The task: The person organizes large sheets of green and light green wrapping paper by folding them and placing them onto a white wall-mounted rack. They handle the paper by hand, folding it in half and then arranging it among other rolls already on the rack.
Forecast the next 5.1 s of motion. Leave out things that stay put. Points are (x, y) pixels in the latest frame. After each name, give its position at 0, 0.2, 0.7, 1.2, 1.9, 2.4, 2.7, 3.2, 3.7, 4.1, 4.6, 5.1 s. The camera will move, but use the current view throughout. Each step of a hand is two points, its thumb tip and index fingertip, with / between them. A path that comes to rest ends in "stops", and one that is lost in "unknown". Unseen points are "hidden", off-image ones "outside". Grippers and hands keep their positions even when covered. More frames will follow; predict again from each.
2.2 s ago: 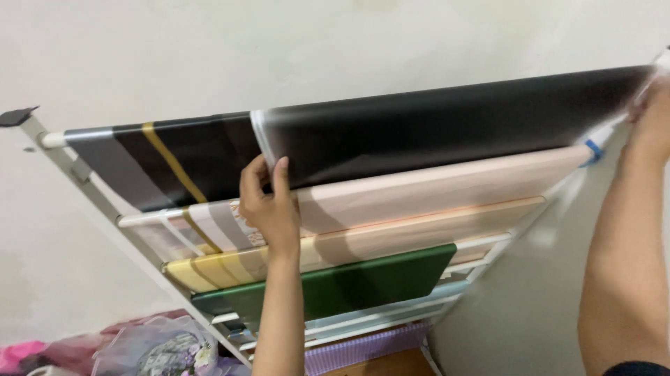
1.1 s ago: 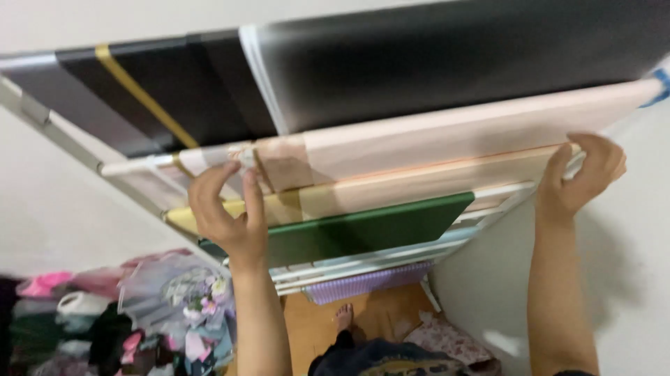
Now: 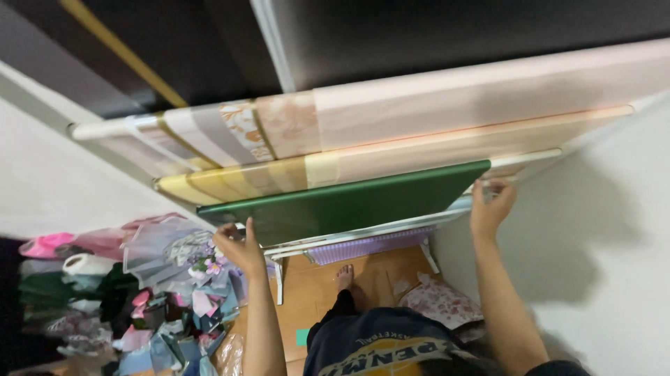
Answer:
dark green wrapping paper: (351, 207) (345, 202) (346, 192) (348, 194) (346, 194) (348, 196) (355, 197) (356, 195) (357, 195) (347, 198) (338, 198) (338, 198)
left hand: (254, 220)/(235, 224) (313, 223)/(307, 216) (333, 200)/(323, 194) (321, 227)/(323, 219) (222, 219)/(212, 214) (222, 219)/(219, 221) (221, 219)/(221, 223) (221, 220)/(219, 224) (250, 219)/(239, 220) (244, 220)/(228, 221) (267, 237)/(251, 225) (347, 314)/(362, 275)
right hand: (473, 182)/(487, 180) (405, 206)/(405, 196) (397, 187)/(401, 176) (393, 208)/(395, 189) (388, 184)/(390, 174) (424, 177)/(431, 170) (484, 176)/(497, 171) (486, 177)/(492, 174) (485, 175)/(489, 173) (482, 172)/(487, 175) (466, 200)/(480, 195) (383, 308)/(407, 301)

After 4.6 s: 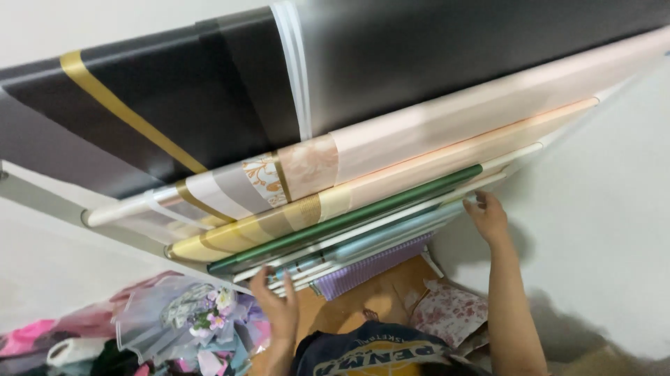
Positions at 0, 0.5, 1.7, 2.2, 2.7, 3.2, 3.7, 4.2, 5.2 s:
left hand: (286, 275)/(267, 266) (379, 337)/(386, 294) outside outside outside outside outside outside outside
right hand: (466, 200)/(476, 193) (415, 323)/(435, 310) outside outside outside outside outside outside outside

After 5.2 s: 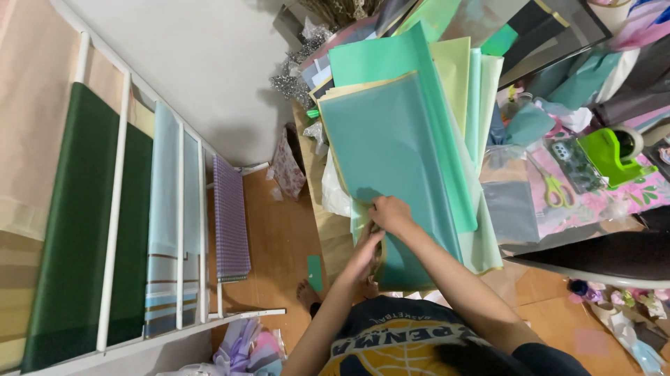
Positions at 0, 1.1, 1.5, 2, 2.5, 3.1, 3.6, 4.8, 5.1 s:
left hand: (387, 225)/(371, 216) (364, 204)/(367, 210) (367, 215)/(370, 218) (333, 201)/(326, 197) (303, 198)/(297, 194) (311, 193)/(301, 195) (318, 204)/(303, 201) (314, 191)/(290, 188) (313, 185)/(298, 183)
right hand: (370, 209)/(375, 210) (371, 207)/(373, 206) (371, 220)/(374, 217) (475, 177)/(470, 170) (504, 184)/(504, 176) (486, 178)/(495, 182) (343, 211)/(344, 208) (468, 161)/(491, 150) (469, 151)/(491, 145)

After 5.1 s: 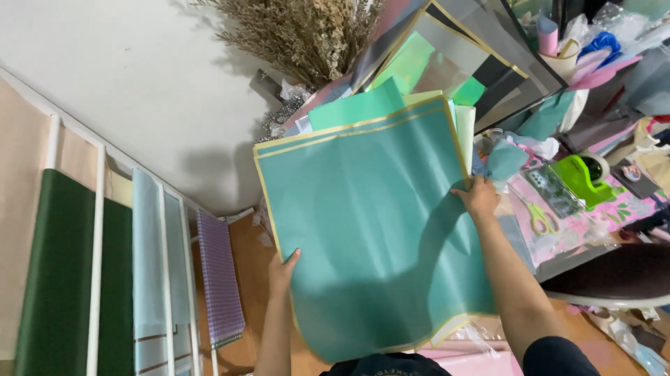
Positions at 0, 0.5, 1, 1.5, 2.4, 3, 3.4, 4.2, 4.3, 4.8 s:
teal wrapping paper with gold border: (372, 230) (374, 230) (380, 210) (379, 208) (374, 223) (371, 223) (375, 226) (397, 232) (399, 231) (398, 220)
left hand: (303, 246)/(287, 243) (295, 233)/(278, 235) (290, 218)/(274, 213) (281, 218)/(277, 214) (294, 233)/(288, 236) (295, 236)/(288, 241) (304, 243)/(294, 245) (317, 243)/(323, 244) (322, 240)/(329, 234) (333, 224)/(336, 219)
right hand: (451, 190)/(471, 183) (426, 168)/(436, 157) (329, 139)/(331, 125) (332, 134)/(330, 123) (460, 189)/(465, 191) (465, 185)/(467, 185) (458, 192)/(463, 187) (365, 321)/(362, 276) (360, 314)/(358, 269) (394, 323)/(414, 291)

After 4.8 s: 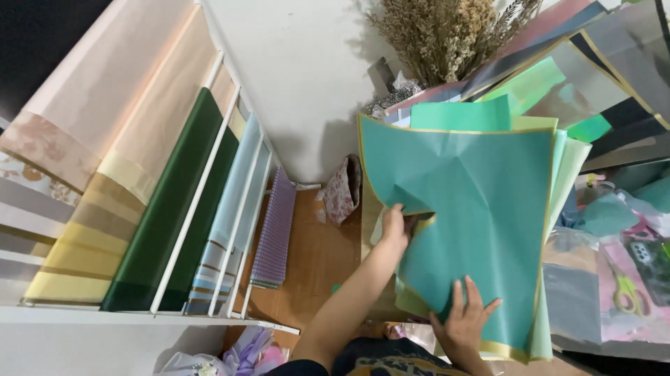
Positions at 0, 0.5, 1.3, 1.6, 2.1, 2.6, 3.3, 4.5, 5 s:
teal wrapping paper with gold border: (466, 219) (479, 207) (569, 260) (540, 251) (460, 217) (425, 232) (423, 234) (429, 213) (435, 211)
left hand: (401, 204)/(404, 202) (450, 203)/(435, 202) (560, 213)/(538, 200) (533, 206)/(517, 202) (387, 205)/(386, 205) (363, 212)/(350, 205) (362, 217)/(352, 215) (376, 251)/(359, 259) (388, 245)/(381, 249)
right hand: (427, 310)/(459, 285) (482, 289)/(567, 292) (592, 317)/outside (616, 322)/(618, 322) (492, 330)/(467, 321) (526, 258)/(540, 256) (517, 244)/(523, 257) (504, 235)/(494, 206) (479, 312)/(480, 290)

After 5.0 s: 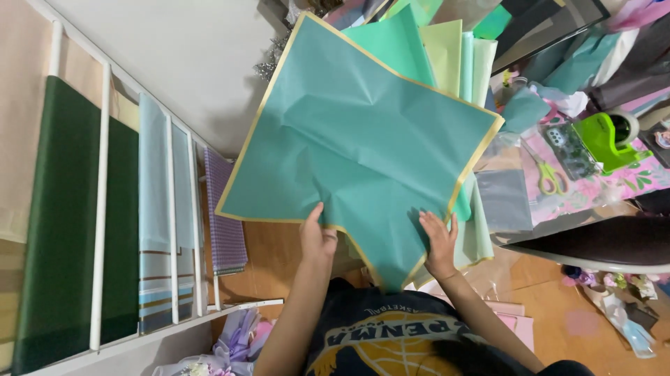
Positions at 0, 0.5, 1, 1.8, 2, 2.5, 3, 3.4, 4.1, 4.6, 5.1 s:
teal wrapping paper with gold border: (361, 151) (357, 132) (385, 144) (153, 255) (106, 286) (74, 203) (44, 164) (67, 183) (72, 178) (96, 181) (73, 170)
left hand: (322, 200)/(318, 207) (311, 184)/(304, 177) (266, 174)/(278, 182) outside outside (61, 346)/(44, 335) (31, 299)/outside (20, 297)/(32, 320) (32, 297)/(3, 329) (60, 283)/(56, 304) (100, 281)/(111, 280)
right hand: (425, 237)/(421, 217) (466, 196)/(463, 196) (515, 155)/(531, 151) (188, 93)/(194, 95) (105, 119)/(112, 112) (65, 87)/(65, 76) (31, 61)/(26, 48) (46, 76)/(43, 70) (49, 95)/(17, 69) (32, 80)/(6, 66) (10, 26)/outside

